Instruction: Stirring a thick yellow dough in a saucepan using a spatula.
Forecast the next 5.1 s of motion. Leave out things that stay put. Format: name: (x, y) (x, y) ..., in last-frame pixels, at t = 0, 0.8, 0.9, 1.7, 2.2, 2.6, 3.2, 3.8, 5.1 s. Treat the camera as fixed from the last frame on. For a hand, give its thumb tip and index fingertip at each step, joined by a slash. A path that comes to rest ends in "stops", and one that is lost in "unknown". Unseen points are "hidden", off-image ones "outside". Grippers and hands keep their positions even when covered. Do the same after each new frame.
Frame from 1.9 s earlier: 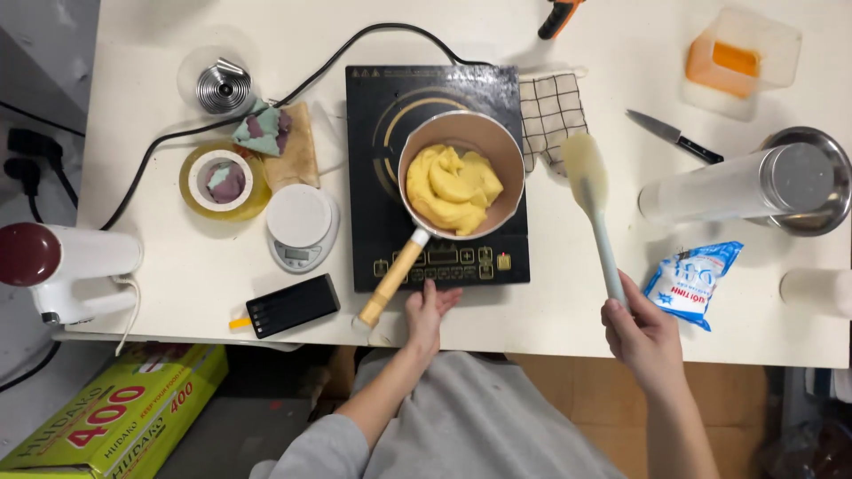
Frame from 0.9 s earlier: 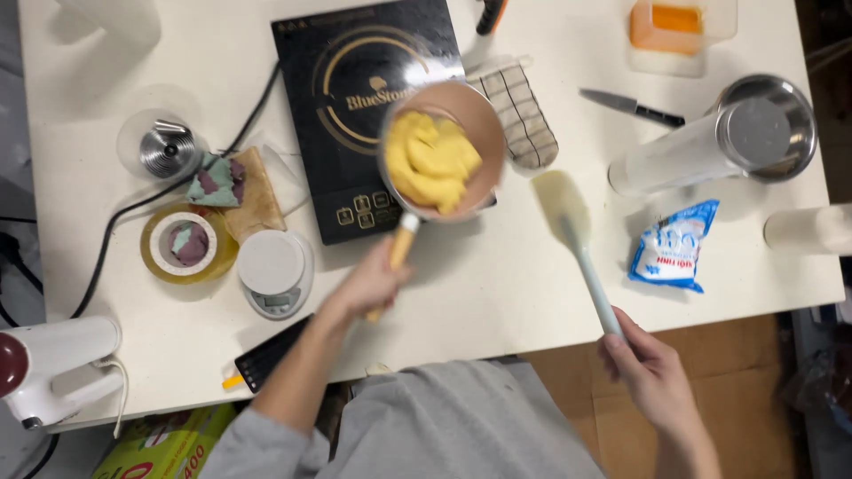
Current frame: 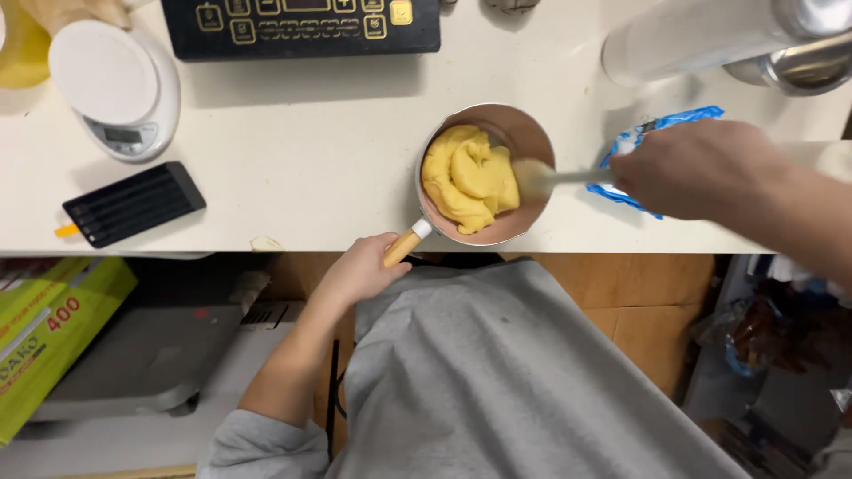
pink saucepan with wooden handle, containing yellow dough: (485, 176) (479, 153) (477, 153) (466, 152) (461, 153) stops
pale blue silicone spatula: (570, 177) (521, 202) (519, 211) (530, 175) (536, 185) (506, 169) (510, 168) (517, 113) (486, 148)
left hand: (409, 268)/(404, 244) (406, 251)/(397, 227) (406, 249)/(395, 221) (399, 245)/(391, 217) (394, 245)/(387, 215) (395, 244)/(385, 216) (395, 243)/(386, 212) (378, 229)/(372, 200) (375, 227)/(369, 197)
right hand: (624, 182)/(634, 184) (556, 232)/(542, 248) (564, 244)/(551, 257) (588, 242)/(566, 199) (602, 246)/(573, 200) (574, 199)/(536, 178) (566, 192)/(554, 182) (579, 146)/(574, 119) (536, 146)/(527, 147)

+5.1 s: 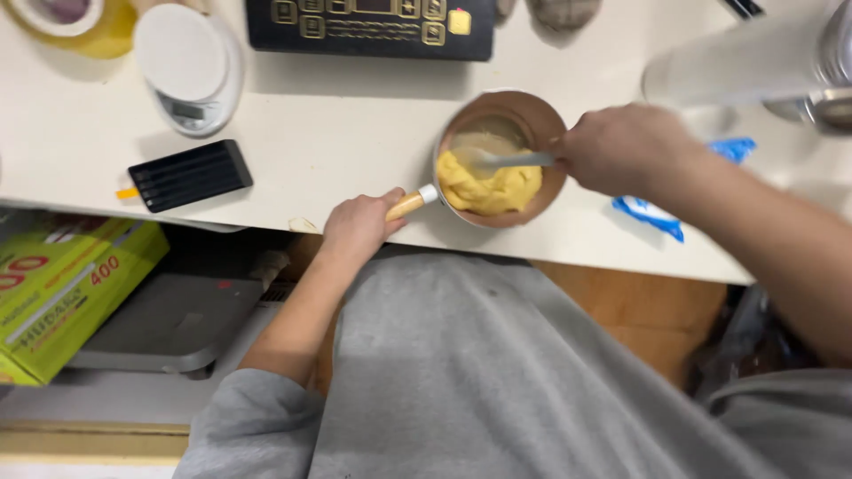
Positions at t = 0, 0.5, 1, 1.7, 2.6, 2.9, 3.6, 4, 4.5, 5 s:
pink saucepan with wooden handle, containing yellow dough: (501, 160) (495, 155) (494, 167) (492, 147) (486, 135) stops
pale blue silicone spatula: (519, 160) (532, 157) (566, 124) (537, 209) (515, 161) (567, 175) (501, 145) (532, 172) (511, 170) (473, 177)
left hand: (401, 225)/(397, 195) (403, 225)/(398, 203) (407, 232)/(394, 219) (423, 225)/(408, 227) (419, 221)/(410, 219) (406, 214)/(390, 198) (399, 201)/(389, 180) (398, 196)/(387, 178) (399, 197)/(387, 178) (401, 210)/(392, 192)
right hand: (568, 162)/(559, 162) (596, 168)/(595, 169) (617, 128)/(642, 139) (574, 230)/(575, 218) (548, 217)/(543, 199) (605, 243)/(590, 200) (549, 209)/(527, 167) (599, 214)/(559, 184) (569, 217)/(531, 184) (525, 237)/(508, 194)

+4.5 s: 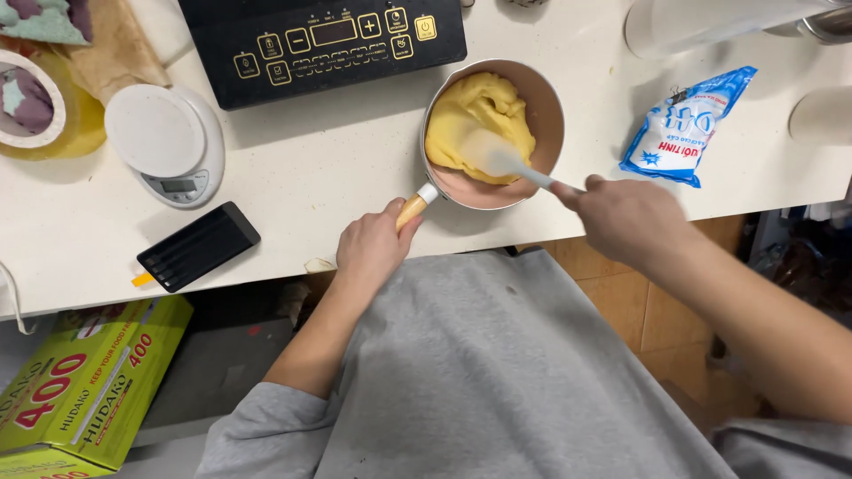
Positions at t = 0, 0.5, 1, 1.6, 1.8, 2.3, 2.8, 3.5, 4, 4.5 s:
pale blue silicone spatula: (526, 172) (488, 187) (504, 177) (508, 176) (549, 170) (585, 165) (541, 203) (605, 159) (563, 137) (574, 115)
left hand: (419, 221)/(401, 204) (423, 233)/(408, 214) (424, 233)/(409, 214) (423, 234)/(409, 212) (422, 234)/(409, 214) (420, 237)/(405, 213) (425, 232)/(411, 207) (427, 237)/(412, 211) (418, 236)/(405, 209) (417, 237)/(402, 206)
right hand: (596, 209)/(549, 181) (555, 238)/(527, 196) (555, 232)/(528, 196) (569, 224)/(533, 190) (615, 219)/(582, 178) (653, 220)/(633, 181) (588, 225)/(565, 203) (647, 215)/(644, 182) (615, 211)/(601, 177) (633, 160)/(629, 125)

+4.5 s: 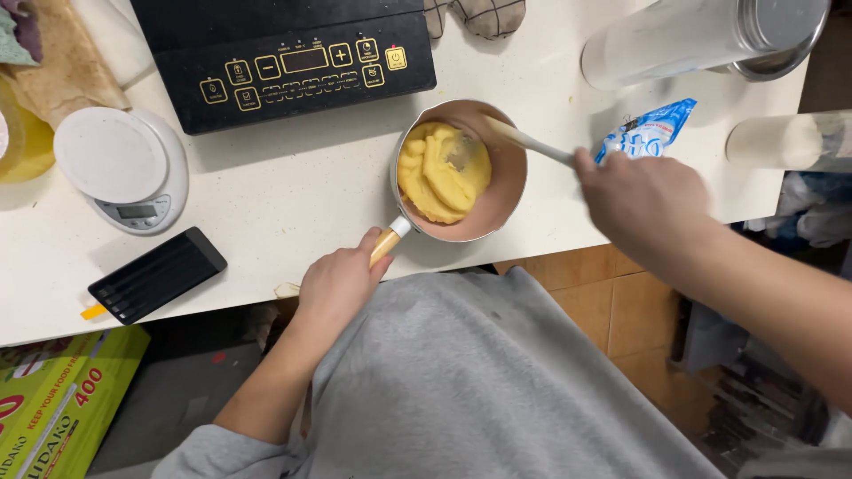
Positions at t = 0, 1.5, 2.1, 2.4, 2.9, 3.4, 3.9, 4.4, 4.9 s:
pink saucepan with wooden handle, containing yellow dough: (459, 170) (457, 163) (454, 162) (457, 159) (455, 160) (457, 161) (455, 160) (450, 162) (444, 162)
pale blue silicone spatula: (537, 145) (518, 170) (460, 187) (512, 191) (477, 185) (527, 193) (509, 188) (553, 166) (471, 183)
left hand: (390, 260)/(374, 229) (387, 254)/(377, 222) (386, 253)/(377, 225) (388, 249)/(377, 224) (388, 251)/(378, 223) (390, 251)/(380, 224) (388, 251)/(378, 224) (385, 252)/(373, 222) (358, 240)/(354, 205)
right hand: (590, 188)/(586, 154) (571, 216)/(559, 195) (513, 232)/(494, 200) (579, 227)/(540, 195) (545, 215)/(506, 189) (595, 237)/(565, 202) (580, 214)/(531, 190) (606, 207)/(609, 197) (534, 167)/(516, 164)

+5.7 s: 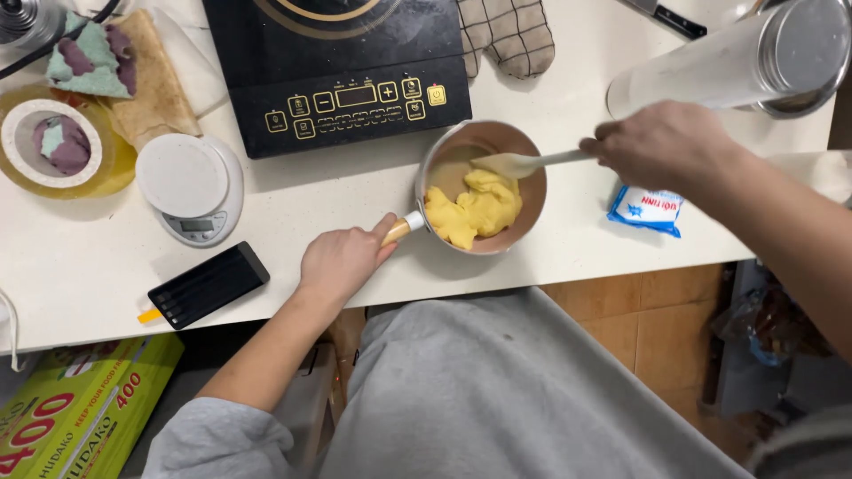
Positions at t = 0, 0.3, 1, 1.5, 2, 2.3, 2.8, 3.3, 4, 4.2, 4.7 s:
pink saucepan with wooden handle, containing yellow dough: (481, 188) (485, 193) (492, 193) (494, 190) (486, 179) (486, 179) (491, 177) (487, 171) stops
pale blue silicone spatula: (543, 161) (526, 192) (525, 237) (566, 245) (572, 223) (560, 213) (533, 167) (527, 198) (530, 198) (564, 207) (503, 195)
left hand: (392, 249)/(389, 216) (395, 252)/(394, 219) (409, 260)/(406, 227) (412, 258)/(408, 224) (412, 252)/(404, 221) (408, 252)/(401, 220) (410, 250)/(407, 221) (406, 243)/(398, 221) stops
right hand: (609, 157)/(594, 142) (583, 182)/(582, 179) (556, 266)/(552, 274) (620, 294)/(611, 267) (645, 261)/(614, 231) (623, 200)/(596, 199) (599, 189)/(585, 172) (601, 229)/(555, 202) (595, 226)/(554, 204) (640, 224)/(594, 209) (563, 226)/(529, 200)

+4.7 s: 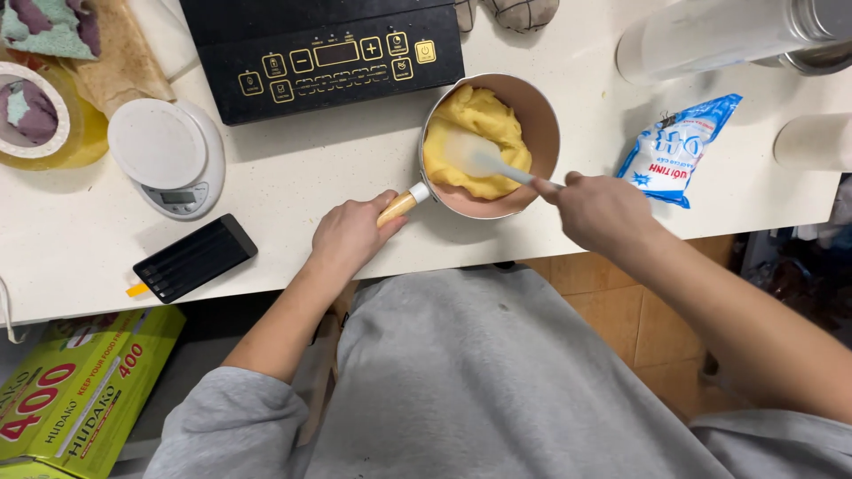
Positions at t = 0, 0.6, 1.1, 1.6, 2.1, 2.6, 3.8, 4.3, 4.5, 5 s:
pink saucepan with wooden handle, containing yellow dough: (489, 148) (485, 144) (478, 153) (486, 156) (484, 157) (482, 145) (483, 151) (483, 145) (483, 149) (465, 154)
pale blue silicone spatula: (509, 170) (584, 159) (504, 168) (533, 166) (554, 193) (541, 210) (491, 157) (533, 190) (566, 203) (564, 159)
left hand: (404, 222)/(396, 201) (406, 223)/(394, 199) (385, 215)/(379, 193) (390, 216)/(382, 189) (396, 218)/(381, 199) (395, 219)/(384, 196) (398, 224)/(389, 201) (398, 221)/(389, 200) (398, 224)/(389, 203) (386, 229)/(378, 203)
right hand: (572, 203)/(536, 176) (643, 204)/(639, 185) (579, 165)/(561, 152) (596, 172)/(568, 154) (605, 203)/(592, 192) (562, 225)/(542, 240) (556, 198)/(512, 161) (598, 217)/(553, 195) (638, 232)/(592, 207) (612, 194)/(615, 198)

